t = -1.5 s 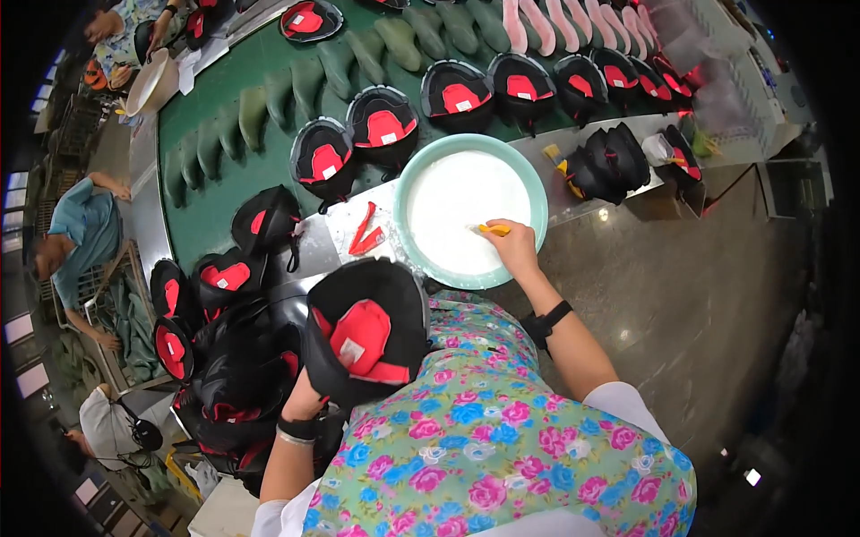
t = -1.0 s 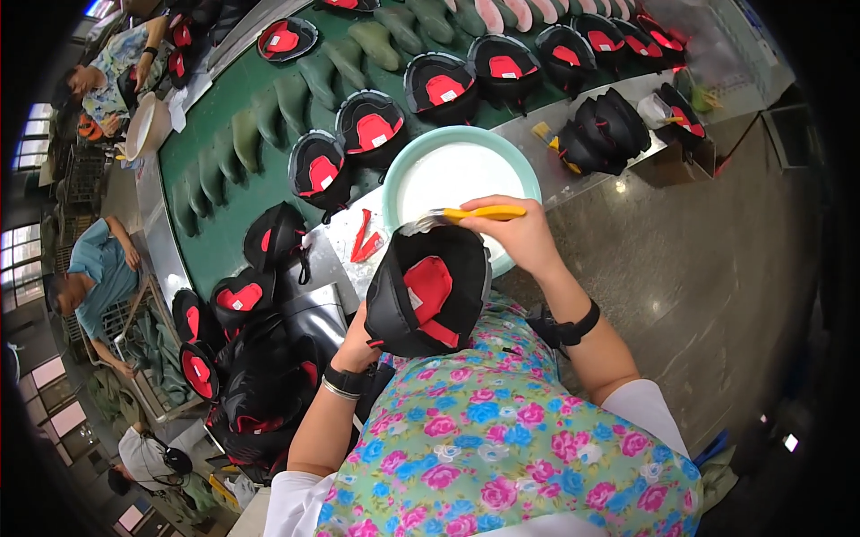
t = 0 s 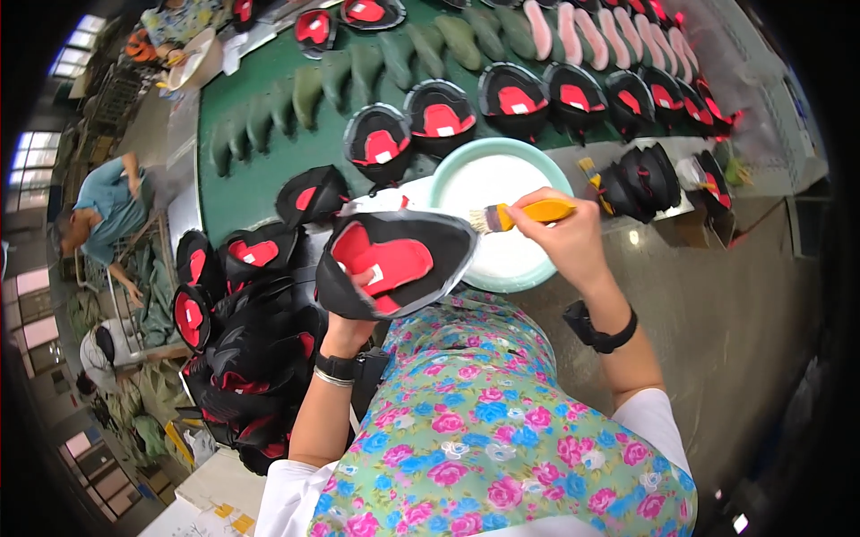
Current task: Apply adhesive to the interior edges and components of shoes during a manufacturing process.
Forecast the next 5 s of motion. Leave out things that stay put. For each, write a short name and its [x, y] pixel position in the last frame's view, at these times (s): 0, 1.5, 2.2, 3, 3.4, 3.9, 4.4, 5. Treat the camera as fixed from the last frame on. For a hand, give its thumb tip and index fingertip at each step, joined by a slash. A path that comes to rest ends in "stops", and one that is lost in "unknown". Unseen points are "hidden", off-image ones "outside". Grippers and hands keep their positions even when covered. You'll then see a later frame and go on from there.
yellow-handled glue brush: [521, 215] [346, 171] [330, 170] [322, 306] [499, 228] [484, 228] [475, 240] [435, 253]
black shoe upper with red lining: [395, 263] [335, 155] stops
black shoe upper with red lining: [312, 196] [312, 196] [266, 251] [283, 266] [354, 354] [381, 288] [387, 268] [350, 244]
left hand: [366, 278]/[370, 256] [319, 196]/[288, 171] [286, 291]/[286, 274] [305, 303]/[292, 273] [351, 371]/[359, 338] [359, 308]/[361, 280] [362, 280]/[368, 258] [332, 260]/[337, 235]
right hand: [510, 213]/[516, 213] [338, 202]/[339, 173] [334, 185]/[330, 171] [313, 324]/[315, 306] [485, 218]/[494, 221] [479, 235]/[483, 224] [467, 237]/[477, 238] [423, 251]/[435, 255]

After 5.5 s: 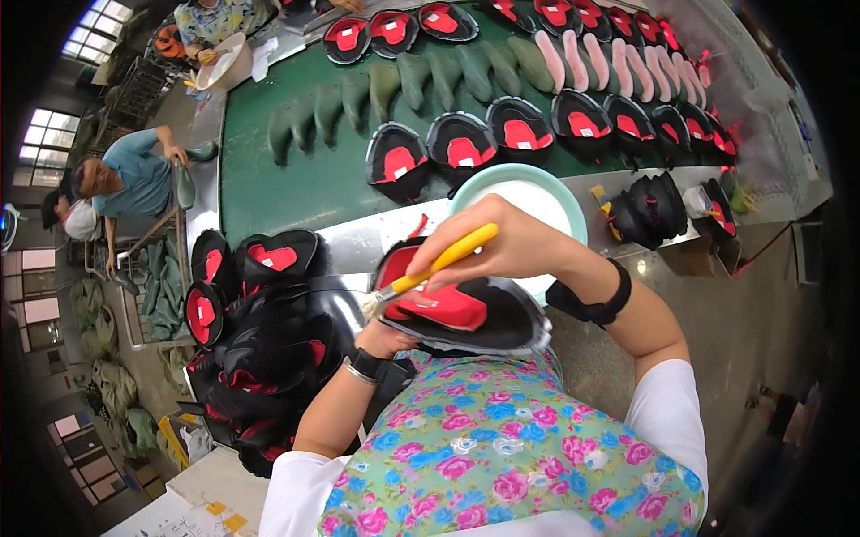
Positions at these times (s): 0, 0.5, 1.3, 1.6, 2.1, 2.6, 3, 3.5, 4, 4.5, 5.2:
yellow-handled glue brush: [430, 268] [504, 238] [491, 217] [464, 213] [316, 264] [330, 315] [369, 312] [497, 259] [434, 265] [449, 287] [429, 266]
black shoe upper with red lining: [460, 302] [438, 294] [335, 177] stops
black shoe upper with red lining: [277, 259] [277, 259] [277, 259] [277, 259] [299, 219] [306, 256] [316, 288] [371, 354] [393, 309] [370, 291] [339, 290]
left hand: [418, 288]/[435, 281] [403, 309]/[411, 299] [289, 240]/[281, 232] [252, 262]/[244, 258] [290, 253]/[269, 247] [275, 303]/[271, 283] [313, 313]/[310, 290] [349, 370]/[357, 358] [371, 316]/[379, 295] [350, 301]/[354, 280] [318, 303]/[324, 288]
right hand: [449, 278]/[432, 262] [497, 227]/[509, 238] [487, 197]/[491, 212] [447, 189]/[450, 206] [322, 276]/[306, 243] [345, 314]/[327, 303] [372, 317]/[360, 301] [491, 261]/[497, 257] [438, 276]/[438, 260] [440, 280]/[453, 287] [419, 269]/[426, 262]

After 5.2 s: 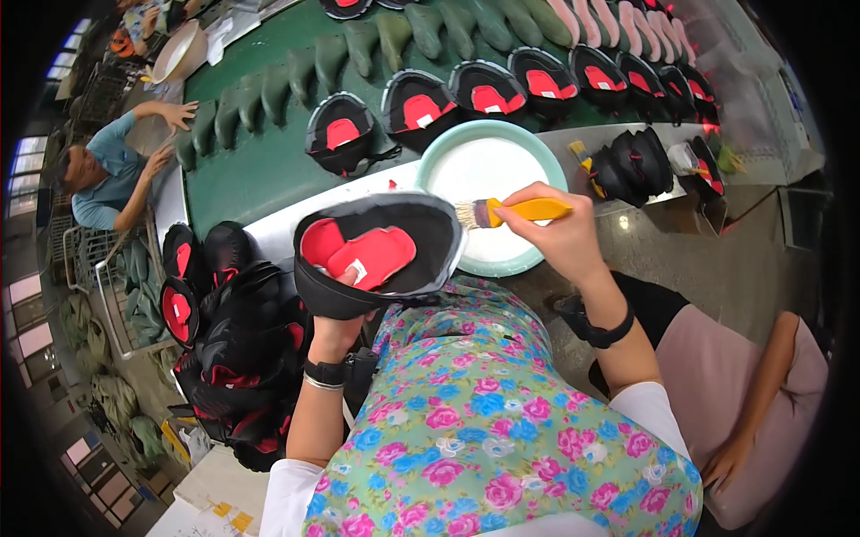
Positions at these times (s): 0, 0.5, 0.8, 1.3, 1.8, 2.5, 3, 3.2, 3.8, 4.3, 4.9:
yellow-handled glue brush: [511, 212] [387, 214] [458, 216] [460, 185] [445, 188] [374, 175] [304, 261] [289, 298] [475, 220] [436, 223] [425, 256]
black shoe upper with red lining: [378, 254] [423, 306] [410, 295] [274, 173] [288, 160] stops
black shoe upper with red lining: [227, 250] [227, 250] [227, 250] [227, 250] [219, 250] [223, 211] stops
black shoe upper with red lining: [181, 254] [181, 254] [181, 254] [181, 254] [181, 254] [162, 249] [255, 203] [256, 256] [339, 332] [362, 279] [343, 252]
left hand: [353, 272]/[356, 254] [392, 298]/[398, 260] [366, 293]/[377, 281] [274, 197]/[277, 186] [247, 256]/[211, 253] [173, 246]/[154, 243] [225, 261]/[231, 235] [277, 301]/[261, 271] [319, 344]/[318, 318] [332, 292]/[336, 268] [316, 267]/[317, 242]
right hand: [501, 217]/[506, 208] [388, 231]/[383, 217] [446, 206]/[463, 213] [458, 166]/[464, 179] [442, 166]/[447, 178] [354, 159]/[357, 170] [303, 273]/[287, 252] [289, 320]/[267, 289] [467, 220]/[475, 219] [434, 231]/[436, 217] [414, 247]/[429, 257]

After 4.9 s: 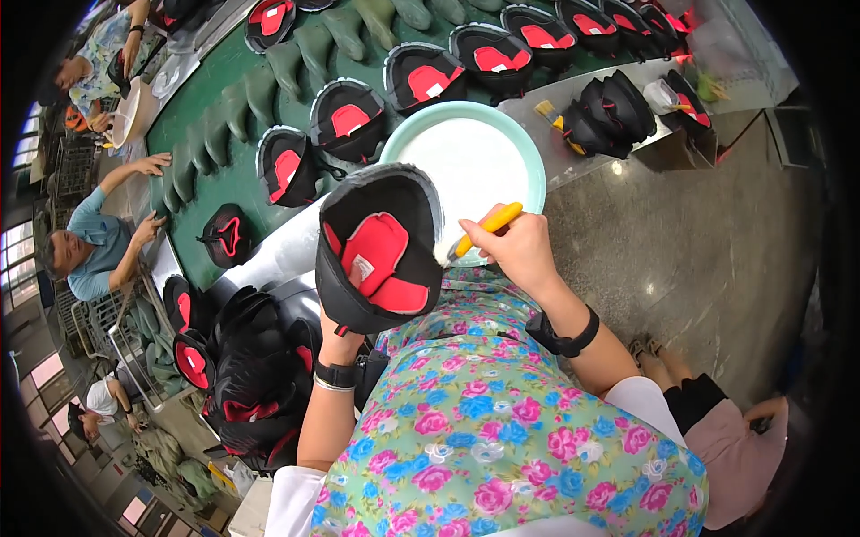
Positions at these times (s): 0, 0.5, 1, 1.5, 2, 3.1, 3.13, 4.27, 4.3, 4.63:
yellow-handled glue brush: [480, 232] [464, 220] [292, 259] [411, 182] [390, 196] [252, 285] [253, 289] [445, 214] [441, 215] [385, 241]
black shoe upper with red lining: [227, 235] [227, 235] [227, 235] [227, 235] [227, 235] [235, 242] [235, 243] [352, 311] [355, 305] [370, 296]
black shoe upper with red lining: [380, 248] [353, 253] [376, 309] [276, 261] [240, 197] hidden hidden [250, 191] stops
left hand: [355, 271]/[347, 244] [326, 278]/[323, 252] [339, 302]/[347, 278] [270, 288]/[278, 273] [251, 209]/[242, 205] [233, 304]/[211, 294] [238, 310]/[214, 298] [326, 335]/[319, 309] [328, 331]/[324, 305] [339, 313]/[342, 286]
right hand: [467, 225]/[483, 233] [449, 218]/[464, 220] [303, 274]/[292, 264] [402, 166]/[413, 176] [384, 180]/[393, 189] [249, 286]/[232, 268] [251, 295]/[232, 277] [436, 220]/[438, 209] [434, 223]/[436, 210] [385, 252]/[385, 237]

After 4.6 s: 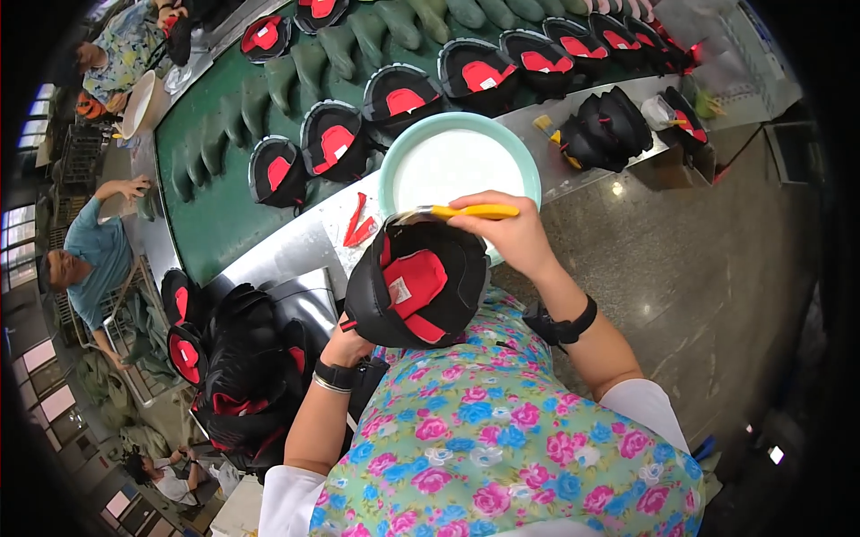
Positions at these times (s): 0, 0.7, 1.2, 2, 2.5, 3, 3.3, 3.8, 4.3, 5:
yellow-handled glue brush: [460, 212] [456, 291] [392, 214] [393, 199] [392, 201] [355, 206] [274, 194] [263, 305] [318, 304] [440, 216]
black shoe upper with red lining: [417, 282] [363, 256] [349, 296] [277, 274] [234, 200] stops
black shoe upper with red lining: [179, 298] [179, 298] [179, 298] [179, 298] [179, 298] [164, 310] [127, 275] [210, 288] [265, 345] [316, 321]
left hand: [387, 295]/[388, 268] [343, 287]/[337, 265] [321, 305]/[336, 292] [271, 297]/[283, 283] [245, 234]/[238, 229] [178, 304]/[180, 308] [160, 279]/[157, 277] [203, 336]/[183, 325] [281, 365]/[267, 347] [310, 341]/[300, 314]
right hand: [459, 224]/[459, 208] [444, 280]/[458, 287] [391, 225]/[390, 216] [381, 186]/[397, 194] [384, 187]/[394, 194] [336, 173]/[350, 194] [261, 194]/[262, 198] [262, 305]/[236, 308] [307, 313]/[301, 308] [433, 221]/[438, 212]

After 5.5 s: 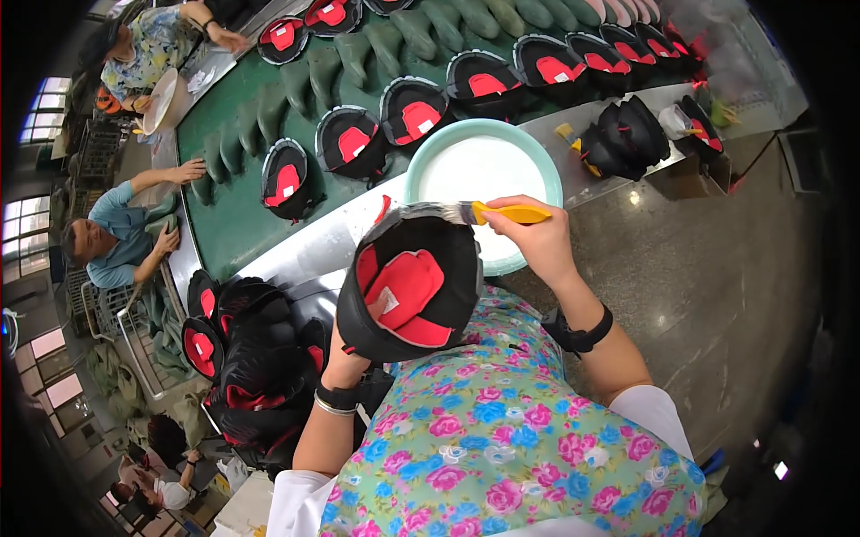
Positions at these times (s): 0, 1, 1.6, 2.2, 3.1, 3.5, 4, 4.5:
yellow-handled glue brush: [494, 213] [409, 217] [332, 255] [404, 193] [346, 211] [301, 201] [303, 320] [319, 283]
black shoe upper with red lining: [410, 282] [342, 309] [374, 333] [242, 244] [248, 202] stops
black shoe upper with red lining: [202, 348] [202, 348] [202, 348] [202, 348] [179, 356] [113, 352] [156, 345] [217, 280]
left hand: [387, 302]/[380, 272] [315, 325]/[321, 308] [347, 333]/[357, 316] [248, 268]/[248, 259] [204, 337]/[206, 340] [147, 372]/[142, 361] [161, 319]/[154, 285] [251, 303]/[248, 279]
right hand: [485, 218]/[486, 209] [404, 228]/[396, 215] [321, 258]/[338, 252] [399, 167]/[406, 182] [324, 187]/[340, 204] [271, 198]/[280, 204] [316, 384]/[292, 333] [312, 333]/[297, 275]

